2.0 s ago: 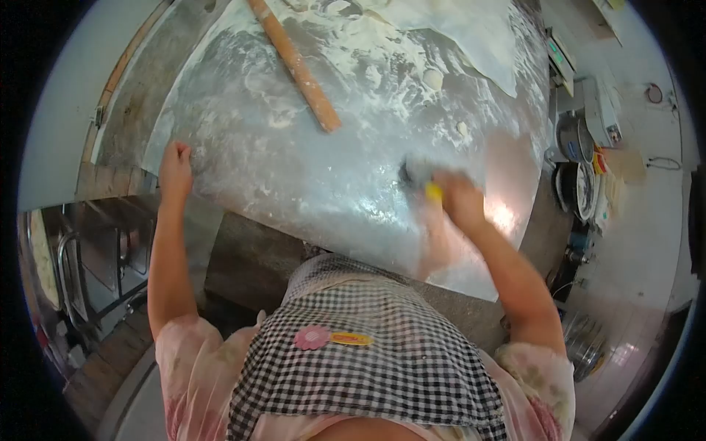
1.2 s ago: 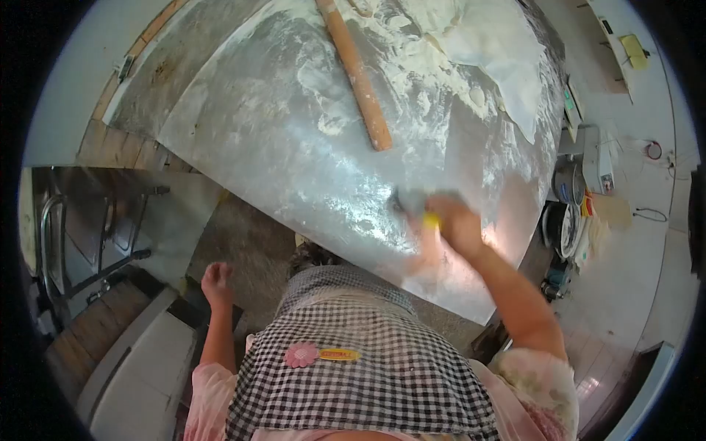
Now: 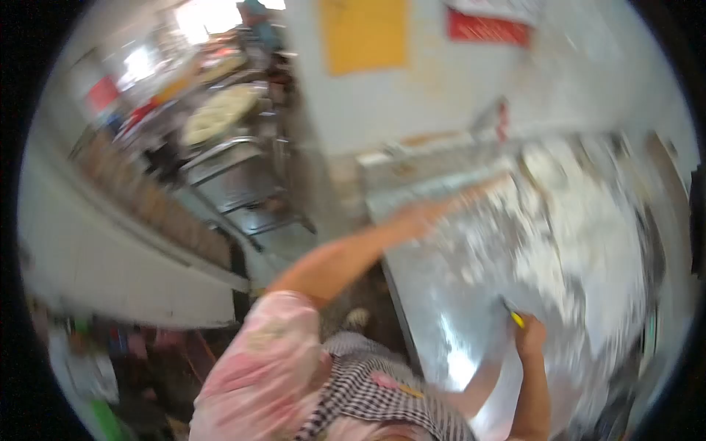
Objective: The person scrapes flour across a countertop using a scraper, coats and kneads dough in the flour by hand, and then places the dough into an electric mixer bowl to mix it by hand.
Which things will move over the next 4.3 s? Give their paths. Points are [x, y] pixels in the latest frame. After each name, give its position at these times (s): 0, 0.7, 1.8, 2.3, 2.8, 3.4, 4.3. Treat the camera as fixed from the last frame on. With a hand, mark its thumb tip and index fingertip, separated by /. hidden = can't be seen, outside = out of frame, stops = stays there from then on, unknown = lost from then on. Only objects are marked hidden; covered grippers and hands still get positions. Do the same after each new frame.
yellow-handled dough scraper: [511, 313] [520, 264] [419, 225] [382, 262] [412, 221] [411, 214] [379, 234]
wooden rolling pin: [458, 201] [441, 175] [430, 164] [432, 160] [427, 161] [429, 162] [424, 153]
left hand: [442, 223]/[442, 204] [401, 188]/[407, 174] [398, 175]/[403, 164] [398, 170]/[404, 161] [396, 166]/[400, 159] [394, 170]/[400, 161] [394, 163]/[398, 153]
right hand: [519, 325]/[519, 319] [526, 276]/[528, 272] [425, 230]/[425, 226] [383, 274]/[387, 261] [416, 233]/[420, 234] [420, 221]/[422, 215] [386, 245]/[385, 239]

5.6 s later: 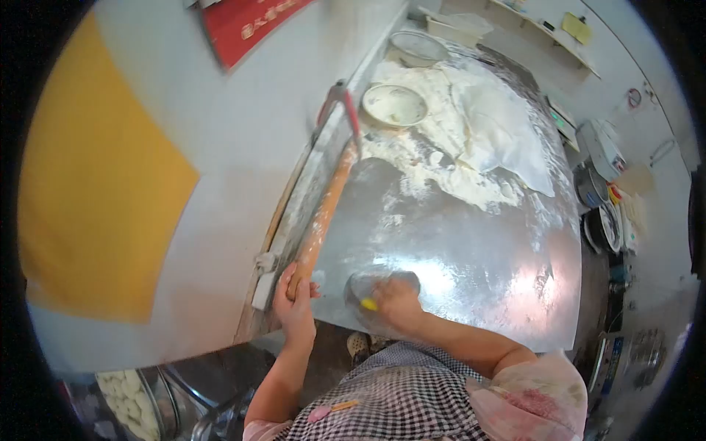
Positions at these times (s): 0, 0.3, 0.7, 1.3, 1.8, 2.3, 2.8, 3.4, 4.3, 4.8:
yellow-handled dough scraper: [370, 291] [407, 233] [462, 254] [455, 252] [433, 236] [446, 214] [455, 193] [465, 200] [383, 254] [365, 160]
wooden rolling pin: [323, 218] [338, 204] [350, 191] [350, 191] [350, 191] [350, 191] [350, 191] [350, 191] [351, 182] [348, 163]
wooden-handled putty knife: [405, 151] [405, 151] [405, 151] [445, 179] [413, 186] [409, 197] [427, 221] [320, 233] [298, 143] [298, 143]
left hand: [304, 279]/[295, 265] [322, 287]/[315, 270] [417, 176]/[408, 160] [473, 199]/[471, 183] [406, 192]/[408, 175] [412, 204]/[413, 205] [418, 233]/[427, 210] [358, 193]/[356, 182] [348, 214]/[354, 192] [346, 213]/[349, 185]
right hand: [383, 293]/[377, 283] [423, 245]/[421, 237] [471, 269]/[470, 257] [467, 267]/[464, 255] [439, 253]/[432, 241] [459, 231]/[456, 212] [471, 196]/[466, 183] [481, 209]/[478, 207] [389, 268]/[388, 257] [374, 163]/[375, 159]

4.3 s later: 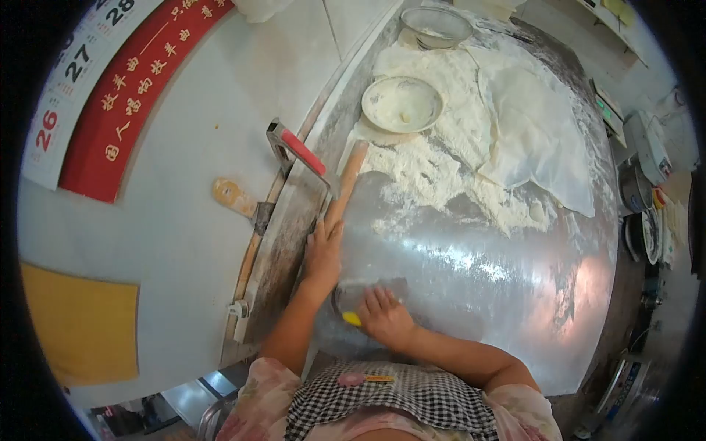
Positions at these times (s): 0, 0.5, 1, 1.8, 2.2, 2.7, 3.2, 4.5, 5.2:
yellow-handled dough scraper: [362, 298] [353, 183] [436, 165] [472, 63] [450, 63] [471, 152] [480, 187] [534, 346] [529, 331]
wooden rolling pin: [335, 212] [323, 197] [337, 190] [343, 180] [340, 187] [342, 182] [336, 226] stops
white ceramic bowl: [403, 105] [403, 105] [403, 105] [403, 105] [403, 105] [403, 105] [401, 106] [494, 292] [478, 297]
left hand: [332, 247]/[339, 222] [323, 252]/[325, 224] [332, 236]/[337, 210] [333, 223]/[340, 198] [335, 226]/[338, 209] [337, 222]/[341, 200] [401, 132]/[397, 134] [472, 320]/[473, 310] [461, 308]/[456, 299]
right hand: [368, 313]/[367, 302] [362, 188]/[366, 181] [446, 162]/[450, 160] [481, 68]/[481, 61] [462, 68]/[456, 62] [479, 153]/[474, 146] [495, 194]/[485, 184] [541, 352]/[544, 348] [535, 340]/[540, 332]

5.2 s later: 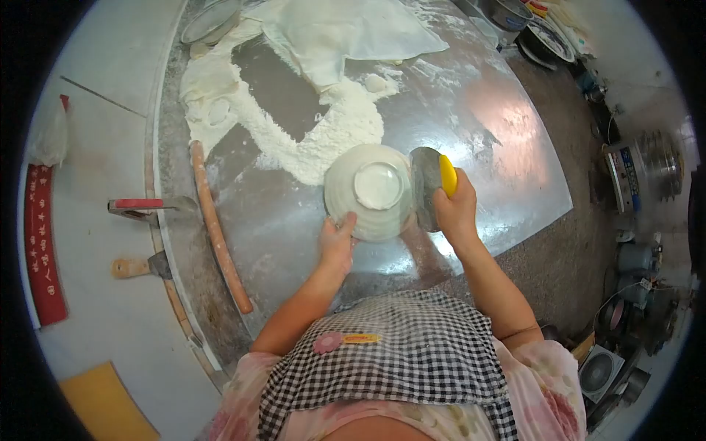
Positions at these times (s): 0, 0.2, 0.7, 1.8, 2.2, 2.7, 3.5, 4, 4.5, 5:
yellow-handled dough scraper: [431, 184] [426, 182] [430, 188] [472, 144] [492, 204] [436, 149] [374, 156] [407, 140] [405, 137] [348, 129]
white ceramic bowl: [371, 192] [370, 191] [364, 190] [368, 218] [352, 212] [372, 201] [380, 200] [382, 198] [373, 186] [375, 187]
left hand: [352, 213]/[347, 210] [358, 215]/[352, 210] [352, 216]/[346, 213] [343, 227]/[338, 215] [347, 263]/[349, 262] [407, 245]/[406, 230] [400, 249]/[404, 234] [408, 243]/[409, 228] [377, 233]/[380, 222] [385, 229]/[385, 227]
right hand: [445, 187]/[446, 177] [439, 185]/[440, 173] [438, 186]/[436, 178] [481, 151]/[482, 144] [502, 207]/[503, 204] [442, 163]/[447, 153] [386, 165]/[391, 164] [413, 146]/[416, 145] [412, 148]/[415, 143] [360, 139]/[366, 132]

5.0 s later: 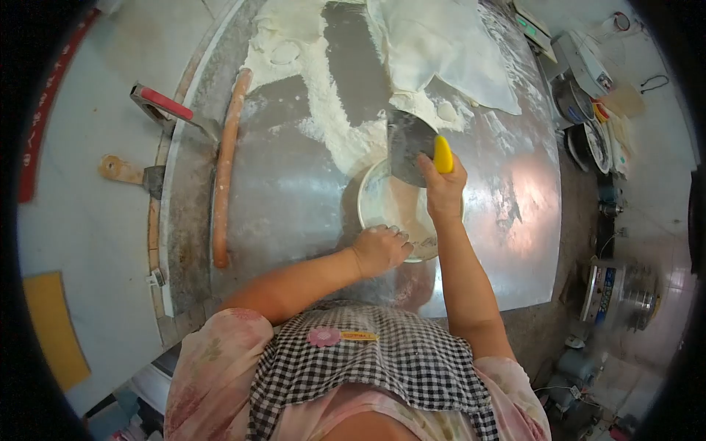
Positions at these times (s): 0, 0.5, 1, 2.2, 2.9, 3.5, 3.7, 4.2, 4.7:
yellow-handled dough scraper: [416, 146] [385, 168] [398, 153] [310, 41] [426, 120] [466, 156] [468, 168] [473, 198] [473, 198]
white ceramic bowl: [408, 209] [409, 210] [401, 203] [260, 194] stops
floury white plastic bag: hidden hidden hidden [278, 14] [289, 19] [321, 26] [356, 58] [382, 150] [416, 165]
left hand: [400, 252]/[400, 250] [384, 249]/[383, 247] [392, 247]/[395, 242] [268, 248]/[270, 234] [301, 19]/[305, 12] [295, 6]/[306, 4] [323, 33]/[352, 32] [352, 89]/[350, 84] [408, 143]/[404, 139]
right hand: [422, 161]/[430, 157] [397, 175]/[404, 169] [410, 164]/[417, 163] [337, 48]/[330, 45] [443, 140]/[439, 127] [450, 159]/[462, 123] [405, 78]/[419, 68] [419, 135]/[416, 130] [441, 157]/[442, 147]

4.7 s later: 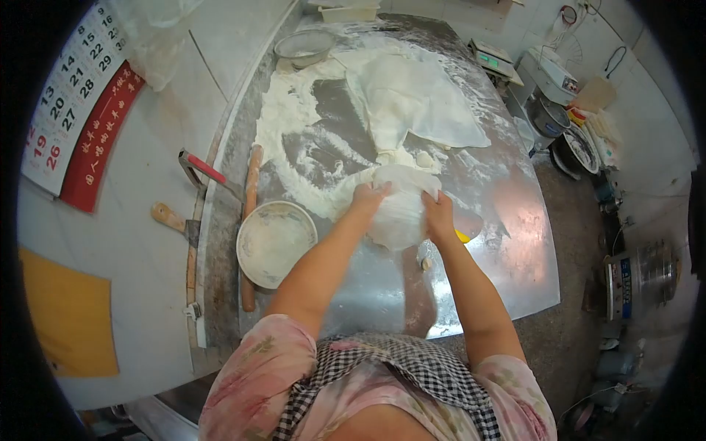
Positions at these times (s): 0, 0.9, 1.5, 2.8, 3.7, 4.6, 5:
floury white plastic bag: [402, 206] [389, 211] [422, 174] [401, 179] [398, 188] [421, 234] [389, 253]
large clear plastic bag with handles: [154, 35] [154, 35] [154, 35] [154, 35] [154, 35] [163, 4] outside
left hand: [391, 189]/[389, 187] [355, 160]/[355, 162] [379, 201]/[373, 189] [401, 177]/[391, 168] [387, 169]/[393, 175] [135, 87]/[152, 69] [227, 24]/[224, 18]
right hand: [423, 197]/[422, 189] [424, 236]/[424, 235] [443, 152]/[438, 149] [412, 192]/[409, 181] [404, 187]/[401, 169] [431, 234]/[428, 207] [207, 13]/[223, 6]

